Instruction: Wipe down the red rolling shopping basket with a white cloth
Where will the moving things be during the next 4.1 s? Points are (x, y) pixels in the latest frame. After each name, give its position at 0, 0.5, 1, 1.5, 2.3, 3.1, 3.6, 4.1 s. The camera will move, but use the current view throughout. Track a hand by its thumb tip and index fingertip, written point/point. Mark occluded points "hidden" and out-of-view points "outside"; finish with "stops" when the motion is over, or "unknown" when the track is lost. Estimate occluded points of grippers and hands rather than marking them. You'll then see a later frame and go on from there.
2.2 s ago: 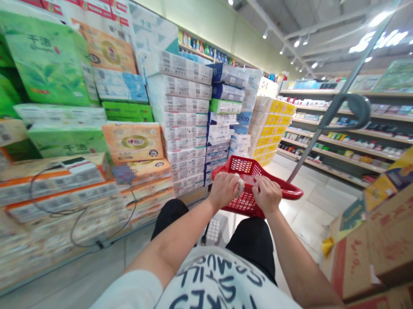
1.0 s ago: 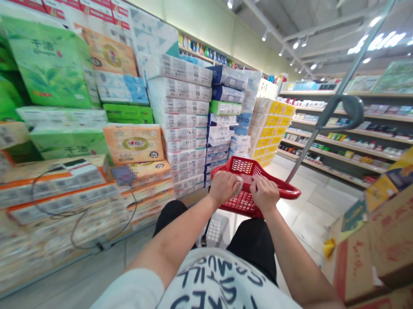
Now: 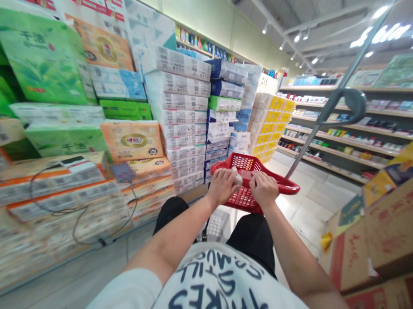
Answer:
left hand: (241, 183)/(237, 174) (243, 179)/(236, 175) (239, 177)/(234, 177) (231, 185)/(234, 176) (235, 172)/(227, 177) (239, 174)/(231, 179) (240, 177)/(233, 177) (240, 179)/(234, 176)

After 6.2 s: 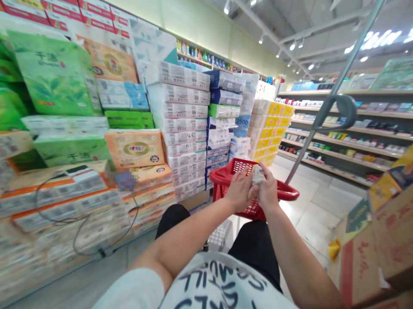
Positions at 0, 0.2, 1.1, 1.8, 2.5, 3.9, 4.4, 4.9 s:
white cloth: (257, 175) (251, 178) (239, 182) (237, 187) (242, 180) (244, 183) (246, 185) (244, 187)
left hand: (257, 187)/(259, 172) (240, 179)/(238, 173) (233, 177)/(230, 182) stops
right hand: (259, 173)/(261, 162) (253, 173)/(255, 166) (242, 179)/(241, 180) (238, 184)/(237, 177) (245, 177)/(245, 176) (249, 183)/(248, 177) stops

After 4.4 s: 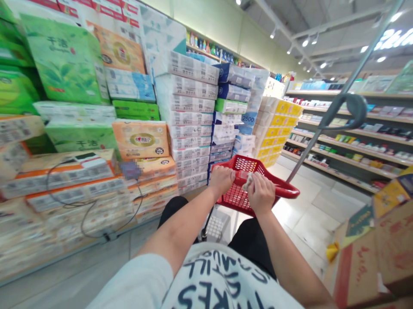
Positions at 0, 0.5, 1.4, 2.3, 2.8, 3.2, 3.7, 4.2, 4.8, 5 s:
white cloth: (249, 181) (248, 183) (243, 181) (237, 180) (235, 180) (238, 177) (237, 178) (237, 181) (240, 182) (245, 175)
right hand: (253, 182)/(252, 174) (252, 183)/(252, 174) (247, 179)/(247, 172) (240, 180)/(240, 172) (237, 178)/(238, 171) (241, 174)/(242, 172) (240, 177)/(240, 171) (242, 182)/(240, 172) (243, 181)/(244, 173) (250, 175)/(250, 171)

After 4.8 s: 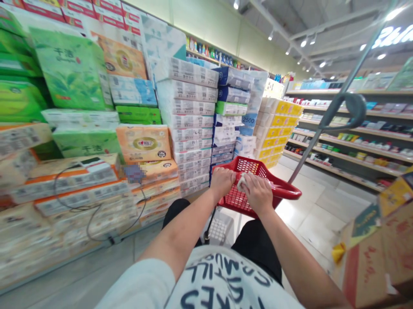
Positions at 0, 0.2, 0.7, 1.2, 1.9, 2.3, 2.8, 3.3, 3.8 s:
white cloth: (241, 183) (247, 175) (250, 177) (255, 179) (248, 181) (248, 181) (245, 183) (242, 182) (235, 176)
red rolling shopping basket: (249, 190) (248, 189) (247, 189) (246, 187) (247, 188) (246, 187) (239, 188) (238, 187) (235, 185)
left hand: (236, 173)/(232, 178) (236, 173)/(232, 178) (233, 172)/(230, 177) (230, 172)/(229, 177) (232, 173)/(228, 178) (233, 174)/(229, 179) (231, 173)/(228, 177) (231, 173)/(228, 177) (224, 170)/(223, 172)
right hand: (245, 182)/(245, 173) (251, 175)/(251, 171) (256, 178)/(255, 172) (261, 179)/(260, 173) (253, 179)/(251, 173) (253, 180)/(252, 173) (251, 182)/(250, 174) (247, 181)/(245, 174) (239, 180)/(237, 171)

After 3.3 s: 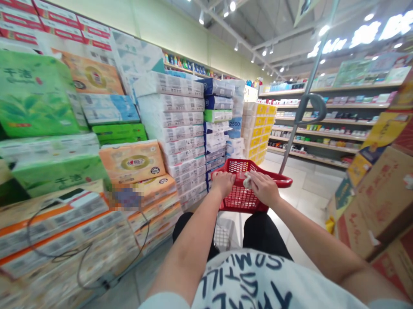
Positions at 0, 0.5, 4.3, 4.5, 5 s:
white cloth: (247, 182) (239, 178) (227, 171) (227, 172) (249, 173)
red rolling shopping basket: (244, 187) (240, 187) (232, 178) (234, 178) (239, 179)
left hand: (235, 176)/(232, 180) (228, 175)/(226, 177) (170, 172)/(169, 166) (221, 166)/(220, 166) (233, 166)/(229, 171)
right hand: (252, 180)/(248, 174) (244, 180)/(240, 173) (229, 169)/(231, 171) (229, 170)/(228, 169) (254, 168)/(252, 165)

